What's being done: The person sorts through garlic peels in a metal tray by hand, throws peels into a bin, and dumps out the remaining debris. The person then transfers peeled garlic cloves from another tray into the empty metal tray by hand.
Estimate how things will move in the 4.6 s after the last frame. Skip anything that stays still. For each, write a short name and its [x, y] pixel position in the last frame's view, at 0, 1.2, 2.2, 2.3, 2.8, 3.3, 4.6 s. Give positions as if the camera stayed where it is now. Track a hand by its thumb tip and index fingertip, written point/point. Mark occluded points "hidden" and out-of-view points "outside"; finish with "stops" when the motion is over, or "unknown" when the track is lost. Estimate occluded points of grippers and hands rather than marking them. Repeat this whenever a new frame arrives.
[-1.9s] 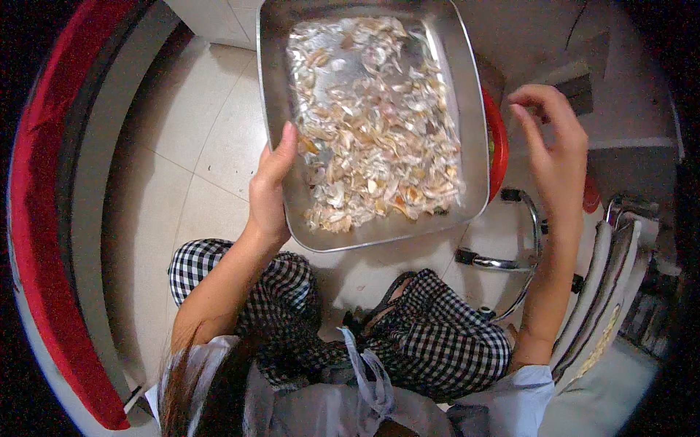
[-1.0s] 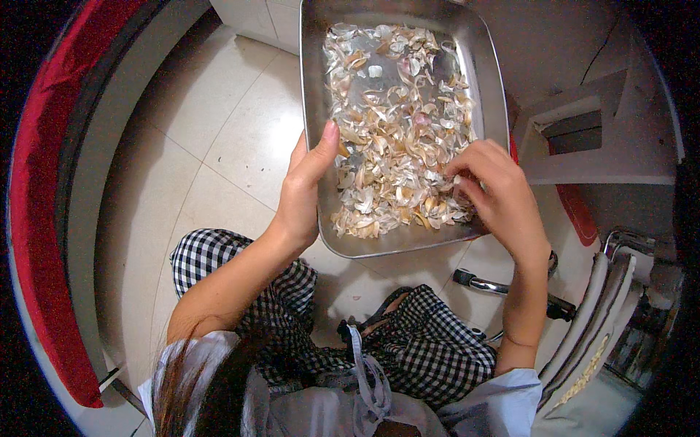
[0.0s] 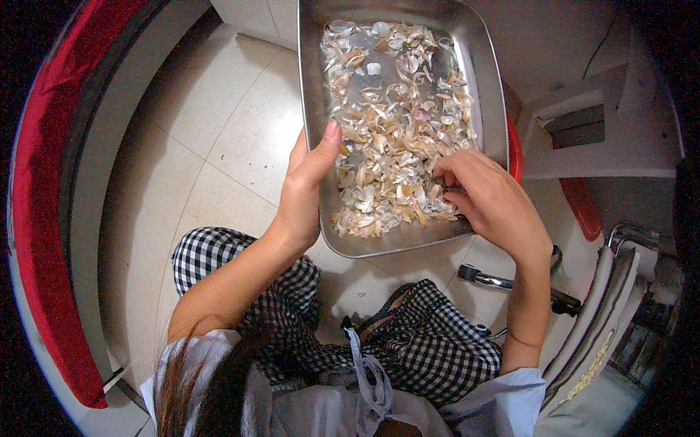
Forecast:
rectangular metal tray: [400, 122] [413, 123] [420, 125] [420, 126] [423, 127] [422, 126] [374, 89]
pile of garlic peels: [396, 146] [409, 148] [414, 150] [415, 151] [418, 151] [415, 151] [366, 119]
left hand: [326, 116]/[353, 118] [338, 113]/[368, 118] [346, 110]/[371, 120] [346, 113]/[372, 123] [353, 116]/[370, 115] [345, 108]/[376, 118] [284, 93]/[324, 100]
right hand: [455, 196]/[447, 169] [482, 163]/[471, 165] [518, 155]/[486, 151] [529, 141]/[487, 139] [472, 212]/[477, 195] [475, 183]/[477, 168] [425, 185]/[431, 103]

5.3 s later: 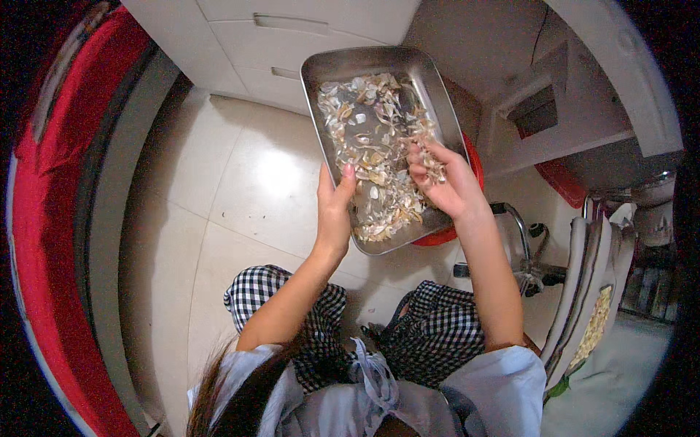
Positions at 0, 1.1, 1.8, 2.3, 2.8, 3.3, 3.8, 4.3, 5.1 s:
rectangular metal tray: [385, 146] [382, 145] [368, 147] [384, 153] [386, 161] [391, 163] stops
handful of garlic peels: [430, 164] [466, 158] [450, 195] hidden hidden hidden hidden hidden hidden
small garlic clove: hidden hidden hidden hidden hidden hidden [428, 177] [448, 162] hidden
pile of garlic peels: [377, 164] [385, 165] [370, 164] [382, 171] [384, 178] [390, 181] [388, 180] [388, 182] [390, 176]
left hand: [348, 163]/[351, 151] [337, 160]/[343, 156] [323, 163]/[324, 161] [345, 170]/[346, 162] [345, 176]/[349, 168] [351, 181]/[352, 172] [349, 178]/[351, 168] [342, 176]/[349, 173] [324, 177]/[336, 175]
right hand: [426, 138]/[413, 135] [474, 134]/[452, 125] [458, 172]/[453, 168] [432, 177]/[434, 154] [423, 171]/[421, 151] [434, 185]/[434, 166] [432, 180]/[436, 171] [461, 163]/[444, 154] [610, 257]/[608, 251]

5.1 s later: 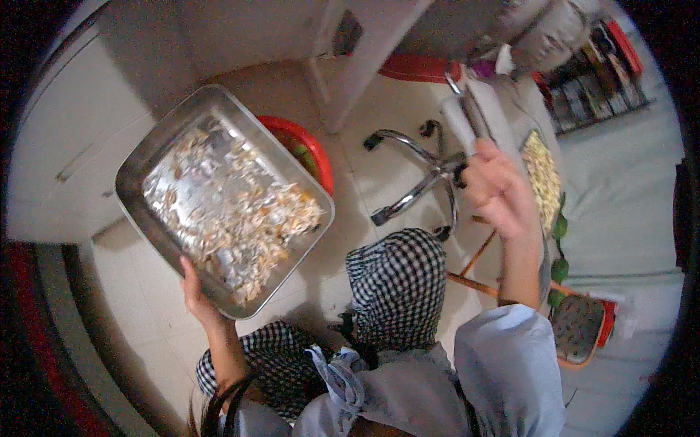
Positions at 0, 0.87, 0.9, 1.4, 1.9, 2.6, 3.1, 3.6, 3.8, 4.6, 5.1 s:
rectangular metal tray: [224, 202] [209, 219] [210, 218] [209, 213] [210, 217] [209, 222] [213, 221] [208, 222] [209, 222] [215, 213] [221, 206]
small garlic clove: hidden hidden hidden hidden hidden [261, 264] hidden hidden hidden [307, 177] hidden
pile of garlic peels: [232, 216] [223, 235] [222, 234] [222, 230] [221, 234] [218, 237] [227, 234] [225, 236] [224, 236] [231, 229] [234, 223]
left hand: [178, 267]/[190, 252] [183, 262]/[192, 242] [184, 262]/[192, 241] [190, 258]/[188, 238] [187, 261]/[192, 241] [187, 264]/[190, 241] [187, 263]/[189, 241] [191, 266]/[191, 243] [193, 267]/[192, 244] [190, 255]/[195, 238] [176, 267]/[190, 252]
right hand: [517, 146]/[511, 140] [297, 220]/[280, 205] [296, 222]/[279, 206] [290, 211]/[285, 199] [263, 210]/[256, 206] [271, 261]/[262, 253] [269, 183]/[263, 179] [289, 187]/[284, 177] [286, 189]/[285, 181] [326, 130]/[287, 142] [557, 155]/[546, 147]

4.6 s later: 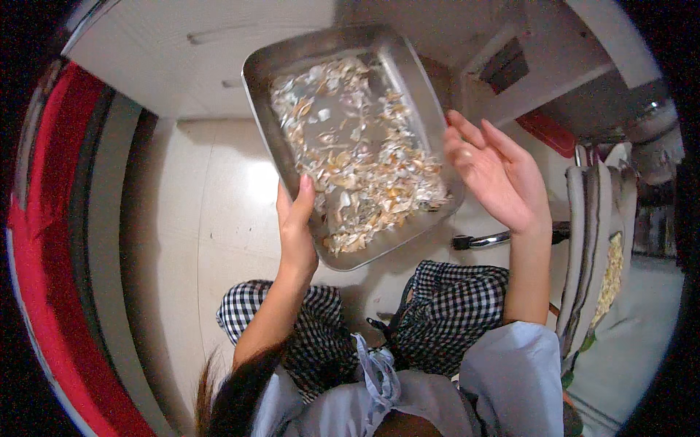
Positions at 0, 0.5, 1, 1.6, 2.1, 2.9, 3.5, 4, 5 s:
rectangular metal tray: [351, 146] [354, 146] [344, 158] [360, 157] [366, 141] [368, 140] [346, 130] [335, 133] [327, 135]
handful of garlic peels: hidden hidden hidden hidden [411, 175] [406, 167] [468, 143] [437, 173] hidden
pile of garlic peels: [360, 170] [360, 169] [352, 178] [366, 176] [363, 162] [361, 163] [346, 153] [336, 154] [325, 145]
left hand: [306, 173]/[313, 162] [279, 178]/[298, 173] [290, 177]/[297, 167] [306, 168]/[321, 171] [317, 171]/[326, 155] [320, 163]/[330, 149] [290, 163]/[305, 165] [285, 168]/[291, 160] [276, 169]/[297, 159]
right hand: [498, 123]/[461, 115] [640, 252]/[633, 241] [636, 244]/[640, 230] [543, 156]/[540, 139] [402, 200]/[428, 136] [413, 131]/[379, 136] [479, 117]/[452, 110] [439, 126]/[420, 132] [348, 215]/[321, 191]

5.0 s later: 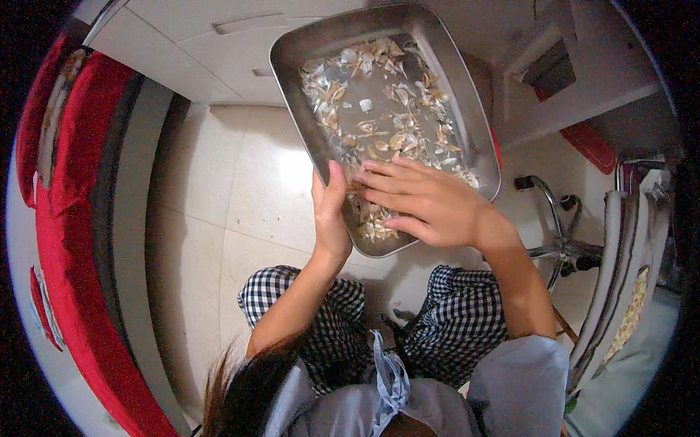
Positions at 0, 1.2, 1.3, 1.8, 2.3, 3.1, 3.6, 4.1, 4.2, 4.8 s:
rectangular metal tray: [385, 129] [394, 122] [398, 116] [428, 110] [448, 119] [467, 138] [470, 139] [483, 157] [482, 151] [497, 140]
pile of garlic peels: [383, 140] [408, 170] [409, 164] [416, 153] [424, 152] [449, 124] stops
left hand: [326, 159]/[349, 150] [354, 165]/[352, 136] [360, 160]/[356, 131] [378, 133]/[371, 110] [386, 133]/[386, 110] [393, 128]/[411, 98] [397, 134]/[417, 105] [406, 136]/[422, 112] [407, 135]/[423, 110] [414, 142]/[425, 109]
right hand: [396, 217]/[371, 188] [486, 109]/[483, 91] [502, 106]/[507, 88] [485, 120]/[494, 103] [493, 149]/[505, 134] [506, 165]/[513, 155] [509, 171]/[514, 161] [521, 177]/[531, 166] [519, 178]/[530, 166] [536, 170]/[545, 159]

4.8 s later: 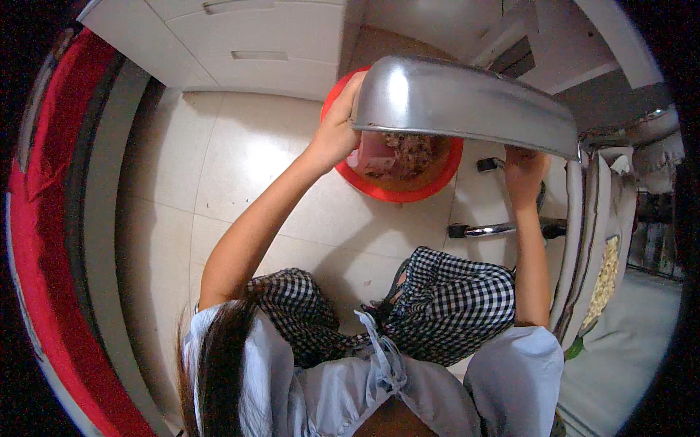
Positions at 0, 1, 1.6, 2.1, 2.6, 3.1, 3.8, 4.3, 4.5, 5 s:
rectangular metal tray: [465, 105] [517, 164] [521, 204] [529, 198] [532, 203] [542, 207] [540, 209] [534, 204] [534, 204] hidden
round peeled garlic clove: hidden hidden [606, 242] [614, 252] [617, 261] [595, 255] [540, 255] [534, 252] [534, 251] hidden
left hand: [374, 109]/[384, 75] [485, 163]/[473, 150] [495, 215]/[471, 188] [499, 222]/[488, 194] [503, 220]/[492, 193] [518, 223]/[506, 201] [511, 219]/[502, 200] [504, 219]/[496, 194] [504, 218]/[497, 193] unknown
right hand: [508, 137]/[518, 125] [660, 159]/[654, 165] [603, 245]/[610, 237] [623, 259]/[616, 241] [622, 274]/[619, 244] [588, 263]/[603, 245] [598, 261]/[603, 255] [611, 256]/[611, 247] [616, 260]/[612, 249] [594, 253]/[599, 254]

